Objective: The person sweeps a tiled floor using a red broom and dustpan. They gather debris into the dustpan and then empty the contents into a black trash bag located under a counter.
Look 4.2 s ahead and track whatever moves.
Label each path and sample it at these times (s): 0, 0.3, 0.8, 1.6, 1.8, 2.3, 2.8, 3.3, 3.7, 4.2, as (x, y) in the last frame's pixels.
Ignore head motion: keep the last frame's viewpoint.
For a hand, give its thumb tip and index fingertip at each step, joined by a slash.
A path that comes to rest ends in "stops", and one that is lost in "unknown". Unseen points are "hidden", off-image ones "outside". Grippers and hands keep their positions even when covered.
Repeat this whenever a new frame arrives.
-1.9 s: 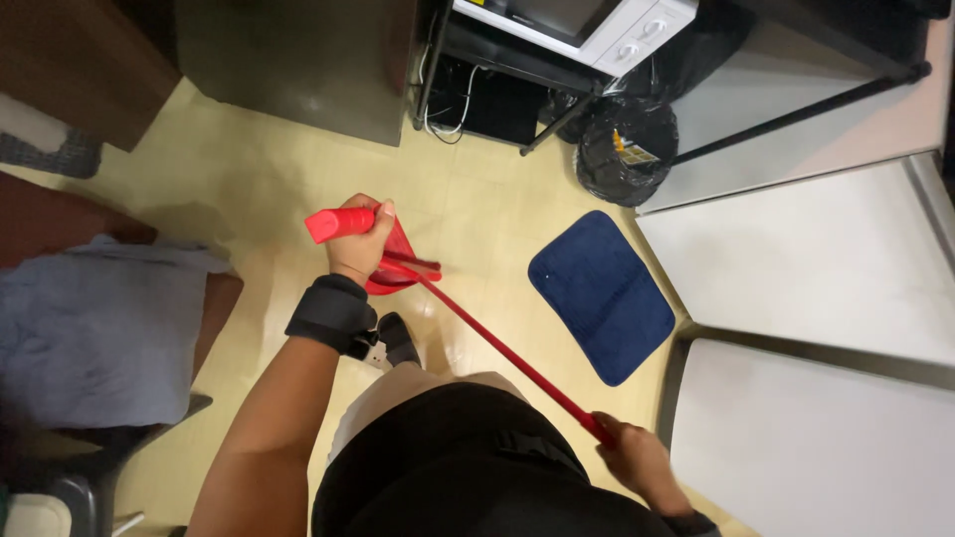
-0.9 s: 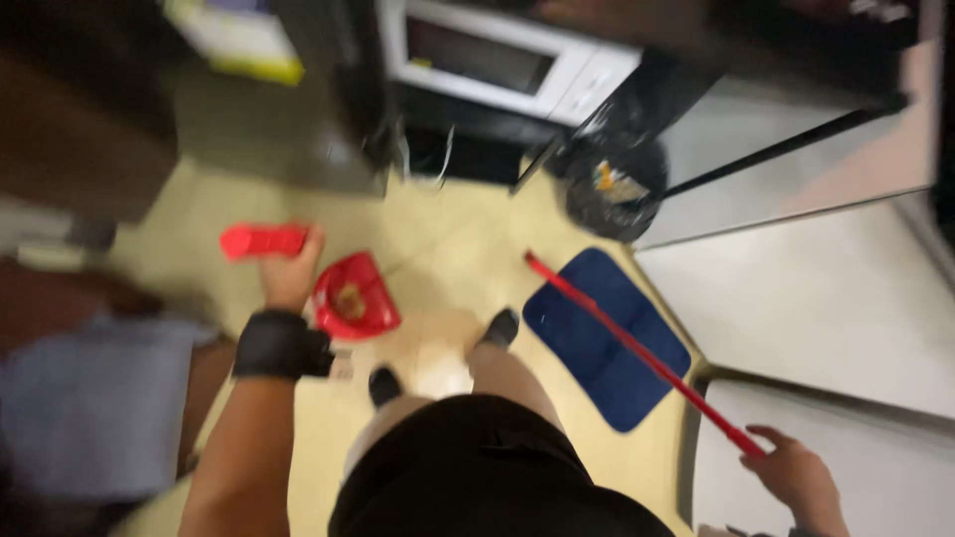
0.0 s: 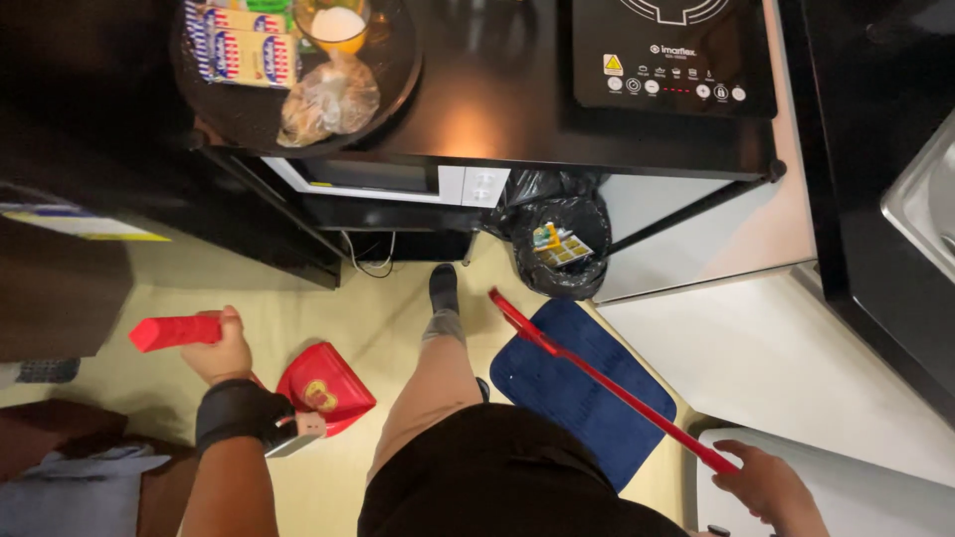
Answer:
red broom: (604, 380) (601, 376) (606, 358) (591, 372) (577, 372) (525, 387) (395, 464) (389, 489) (402, 500) (391, 497)
red long-handled dustpan: (313, 388) (325, 382) (332, 368) (318, 373) (300, 385) (229, 423) (202, 439) (197, 436) (233, 454) (176, 471)
left hand: (231, 310)/(227, 316) (224, 297)/(221, 306) (180, 358)/(179, 360) (157, 373)/(156, 378) (149, 384)/(155, 387) (199, 428)/(197, 425) (244, 410)/(228, 411) (251, 412)/(233, 412) (242, 430)/(231, 427) (133, 454)/(128, 457)
right hand: (716, 480)/(719, 448) (718, 475)/(717, 442) (723, 457)/(725, 426) (712, 499)/(721, 477) (688, 497)/(699, 475) (617, 517)/(622, 500) outside outside outside outside

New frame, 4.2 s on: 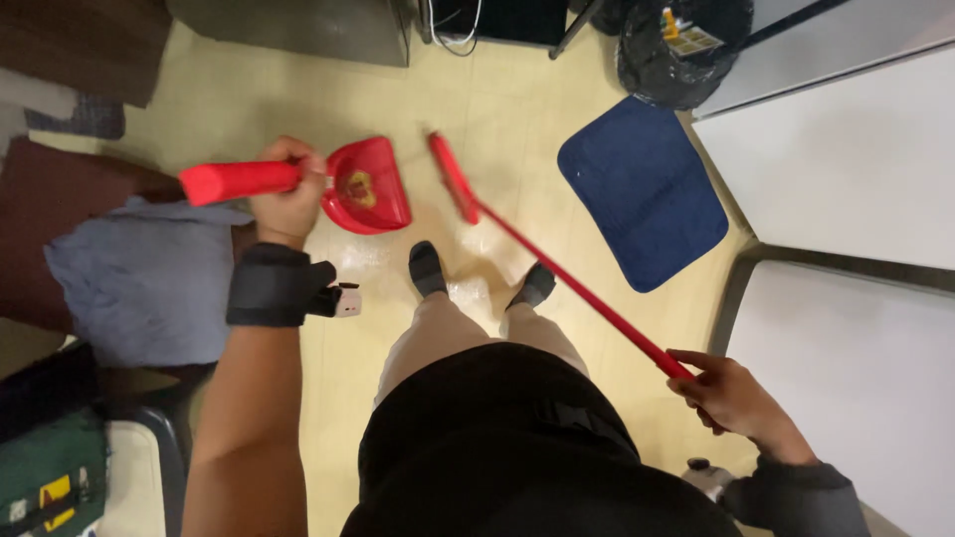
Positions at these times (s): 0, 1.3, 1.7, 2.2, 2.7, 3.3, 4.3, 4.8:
red broom: (540, 255) (664, 254) (812, 258) (870, 201) (937, 172) (697, 156) (408, 178) (411, 263)
red long-handled dustpan: (355, 186) (558, 143) (907, 130) outside outside (399, 290) (258, 297) (268, 304)
left hand: (316, 159)/(311, 162) (602, 48)/(572, 45) outside outside outside (305, 253)/(300, 263) (195, 259)/(194, 265) (203, 257)/(201, 266)
right hand: (667, 380)/(668, 356) (815, 504)/(816, 464) (915, 515)/(936, 482) (908, 413)/(920, 389) (942, 422)/(954, 399) (829, 345)/(825, 314) (497, 218)/(502, 212) (572, 255)/(554, 221)

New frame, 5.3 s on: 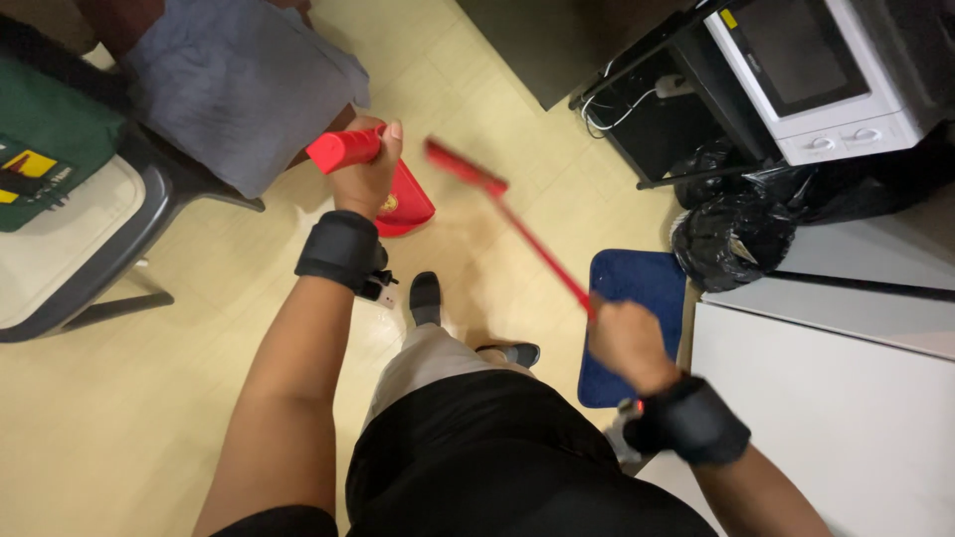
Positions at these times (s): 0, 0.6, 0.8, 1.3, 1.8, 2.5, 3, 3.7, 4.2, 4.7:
red broom: (516, 224) (564, 216) (563, 219) (465, 295) (590, 302) (497, 241) (575, 236) (556, 247) (527, 236) (566, 269)
red long-handled dustpan: (397, 200) (345, 212) (346, 224) (362, 219) (394, 193) (420, 169) (440, 168) stops
left hand: (398, 129)/(384, 135) (338, 154)/(326, 160) (340, 161)/(328, 168) (363, 150)/(352, 156) (414, 122)/(403, 121) (417, 77)/(408, 82) (455, 85)/(447, 91) (461, 79)/(449, 86) (461, 84)/(448, 88) (469, 87)/(456, 90)
right hand: (596, 317)/(592, 300) (670, 325)/(670, 300) (632, 316)/(638, 290) (583, 373)/(580, 347) (669, 441)/(680, 422) (570, 355)/(565, 330) (621, 374)/(633, 346) (640, 376)/(647, 348) (578, 373)/(575, 345) (642, 400)/(656, 377)

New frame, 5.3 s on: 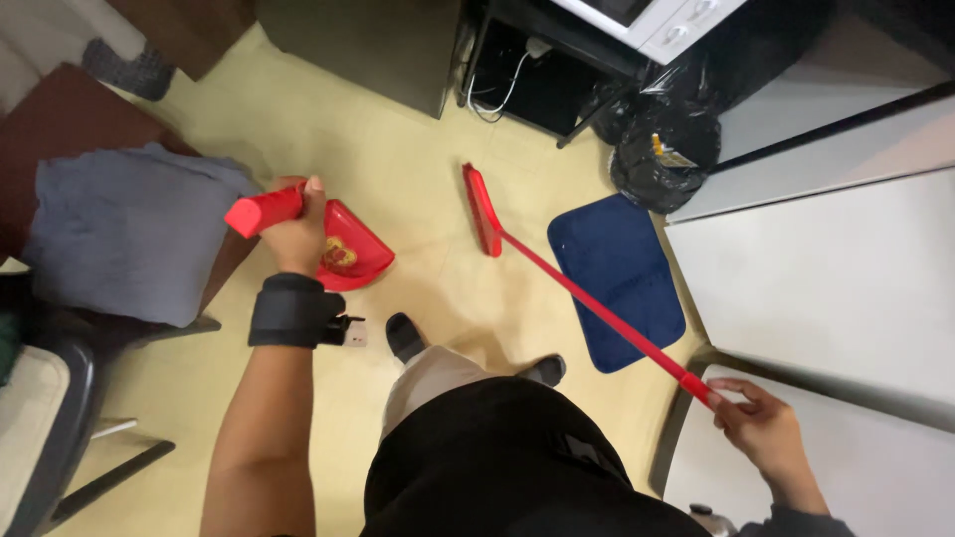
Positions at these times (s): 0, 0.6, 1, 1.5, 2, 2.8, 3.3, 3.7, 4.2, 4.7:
red broom: (567, 283) (702, 352) (828, 366) (802, 349) (790, 327) (792, 327) (783, 335) (801, 320) (846, 318) (832, 290)
red long-handled dustpan: (343, 248) (585, 311) (853, 351) outside outside outside (942, 159) outside outside outside
left hand: (316, 183)/(308, 188) (623, 186)/(602, 187) outside outside outside (860, 419)/(869, 406) (806, 407)/(814, 395) (818, 424)/(826, 409) (851, 410)/(857, 395) (877, 410)/(883, 393)
right hand: (712, 395)/(711, 383) outside outside (834, 506)/(829, 489) (819, 484)/(816, 470) (831, 507)/(826, 493) (793, 507)/(792, 484) (820, 500)/(819, 482) (866, 498)/(858, 476) (851, 481)/(847, 460)

